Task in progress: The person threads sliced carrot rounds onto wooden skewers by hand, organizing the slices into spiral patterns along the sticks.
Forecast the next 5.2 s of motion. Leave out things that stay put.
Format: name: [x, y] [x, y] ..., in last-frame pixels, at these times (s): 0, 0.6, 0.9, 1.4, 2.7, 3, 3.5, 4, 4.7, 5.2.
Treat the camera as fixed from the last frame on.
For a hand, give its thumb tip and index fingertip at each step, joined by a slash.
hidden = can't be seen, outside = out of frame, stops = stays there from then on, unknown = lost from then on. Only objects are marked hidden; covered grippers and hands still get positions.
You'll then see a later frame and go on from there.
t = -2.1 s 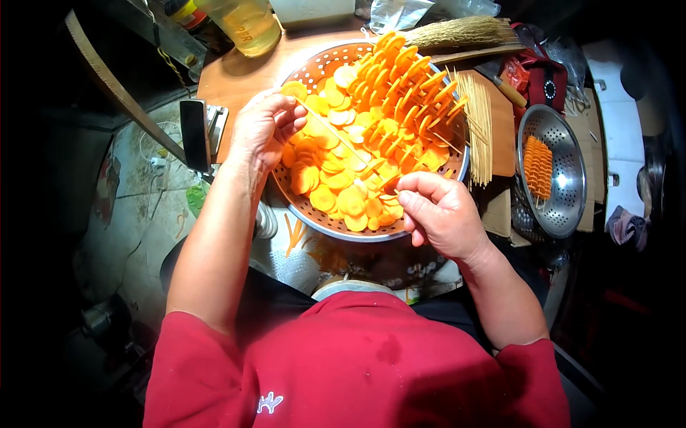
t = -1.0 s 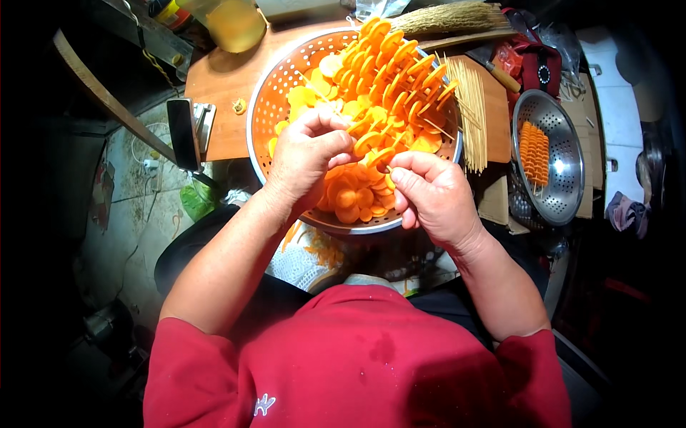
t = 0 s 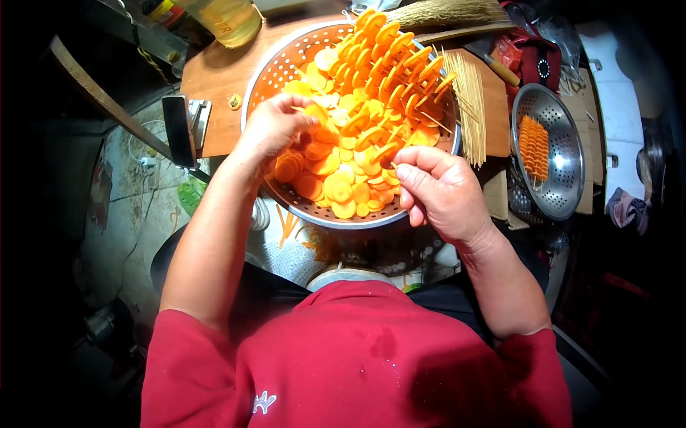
wooden skewer with carrot slices: [354, 118] [337, 131] [341, 128] [349, 124] [356, 111] [354, 114] [340, 133] [339, 133] [348, 119] [355, 114]
round carrot slice: [356, 120] [347, 137] [350, 134] [355, 129] hidden hidden hidden hidden hidden hidden
round carrot slice: [314, 113] [276, 77] [274, 76] [330, 101] [349, 103] [344, 107] [331, 127] [331, 127] [339, 111] hidden
round carrot slice: hidden hidden hidden hidden hidden [316, 132] [277, 80] [281, 81] [329, 100] [337, 97]
left hand: [316, 121]/[313, 113] [275, 85]/[273, 77] [273, 85]/[270, 78] [324, 111]/[318, 102] [316, 158]/[306, 148] [318, 139]/[312, 137] [275, 86]/[274, 79] [279, 87]/[273, 80] [319, 107]/[318, 100] [319, 147]/[313, 141]
right hand: [404, 167]/[392, 168] [394, 178]/[386, 178] unknown

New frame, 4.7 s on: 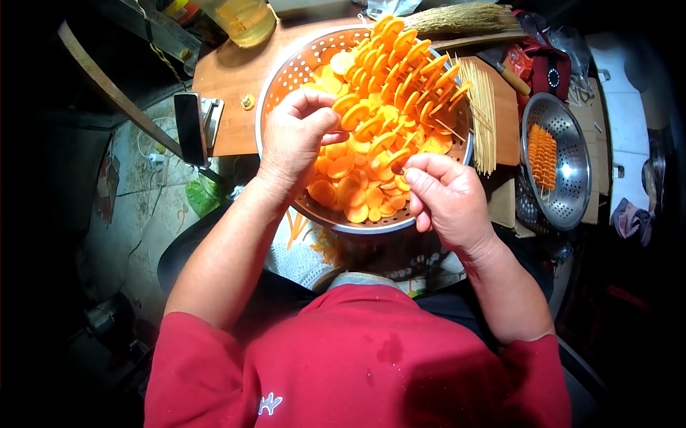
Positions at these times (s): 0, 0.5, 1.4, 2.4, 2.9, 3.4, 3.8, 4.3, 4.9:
wooden skewer with carrot slices: [363, 124] [371, 120] [353, 138] [368, 119] [358, 137] hidden hidden hidden [368, 118]
round carrot slice: [345, 104] [353, 101] [335, 122] hidden hidden hidden hidden hidden hidden
round carrot slice: hidden hidden [289, 81] [342, 94] [327, 111] hidden hidden hidden hidden
round carrot slice: hidden hidden hidden hidden [309, 95] [288, 81] [293, 80] [317, 95] [332, 81]
left hand: [335, 110]/[334, 104] [331, 150]/[325, 144] [288, 87]/[284, 82] [334, 171]/[335, 156] [308, 105]/[304, 99] [287, 88]/[286, 79] [290, 89]/[285, 83] [307, 99]/[303, 97] [334, 142]/[330, 131]

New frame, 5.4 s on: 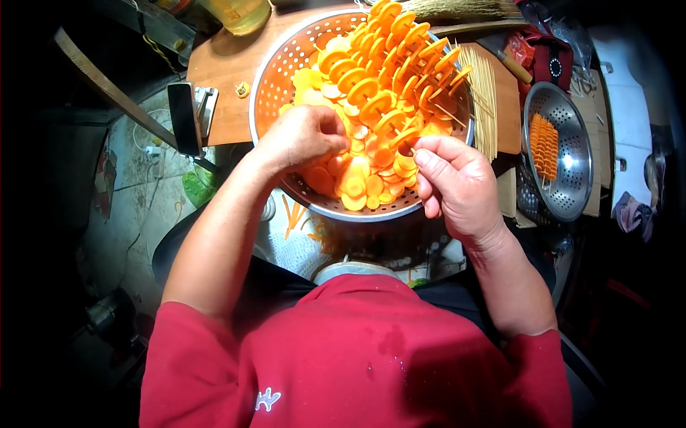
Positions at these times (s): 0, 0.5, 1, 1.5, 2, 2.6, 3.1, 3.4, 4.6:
wooden skewer with carrot slices: [370, 100] [365, 103] [363, 103] [358, 115] [348, 121] [350, 121] [346, 119] [347, 119] [353, 110]
round carrot slice: hidden hidden hidden [300, 80] [282, 65] [292, 67] [295, 69] [295, 68] hidden
left hand: [338, 145]/[334, 132] [338, 192]/[340, 175] [348, 176]/[349, 159] [313, 99]/[309, 92] [281, 73]/[277, 65] [284, 79]/[281, 74] [285, 75]/[280, 77] [285, 74]/[282, 75] [294, 162]/[295, 146]
right hand: [420, 153]/[408, 156] [417, 155]/[404, 158] [414, 155]/[402, 158] [414, 164]/[402, 166] [408, 170]/[398, 173] [406, 175]/[397, 175] [402, 172]/[393, 173] [405, 169]/[394, 169] [410, 163]/[398, 165]

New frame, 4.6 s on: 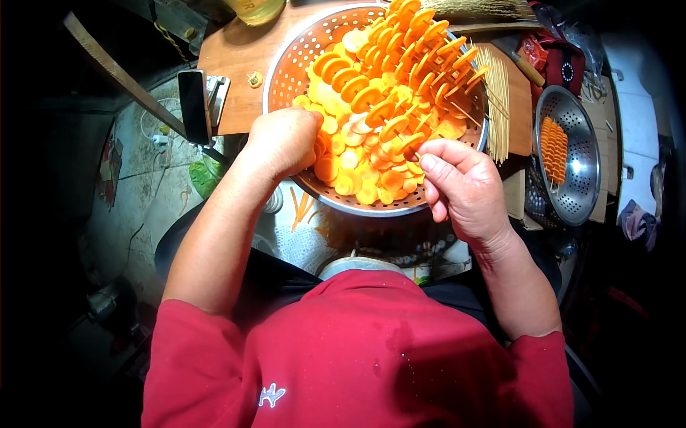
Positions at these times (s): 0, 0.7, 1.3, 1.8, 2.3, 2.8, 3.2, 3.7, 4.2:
wooden skewer with carrot slices: [370, 103] [360, 115] [359, 116] [360, 117] [394, 94] [426, 108] [426, 117] stops
left hand: [307, 153]/[308, 137] [290, 69]/[291, 63] [290, 67]/[289, 62] [295, 67]/[300, 66] [296, 57]/[300, 55] [312, 66]/[313, 60] [315, 73]/[317, 67] [331, 162]/[329, 141] [333, 149]/[329, 133]
right hand: [427, 158]/[415, 160] [425, 167]/[413, 170] [418, 170]/[408, 172] [416, 172]/[406, 173] [456, 151]/[445, 150] [491, 151]/[480, 149] [504, 147]/[498, 152] [495, 130]/[503, 135] [497, 130]/[505, 131]

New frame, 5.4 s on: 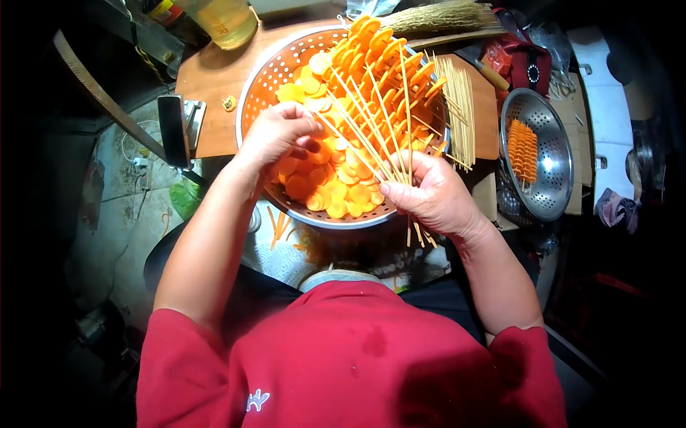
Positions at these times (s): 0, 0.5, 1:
round carrot slice: [292, 95] [287, 96] [311, 109]
left hand: [319, 132]/[312, 128] [285, 105]/[281, 98] [310, 120]/[305, 113]

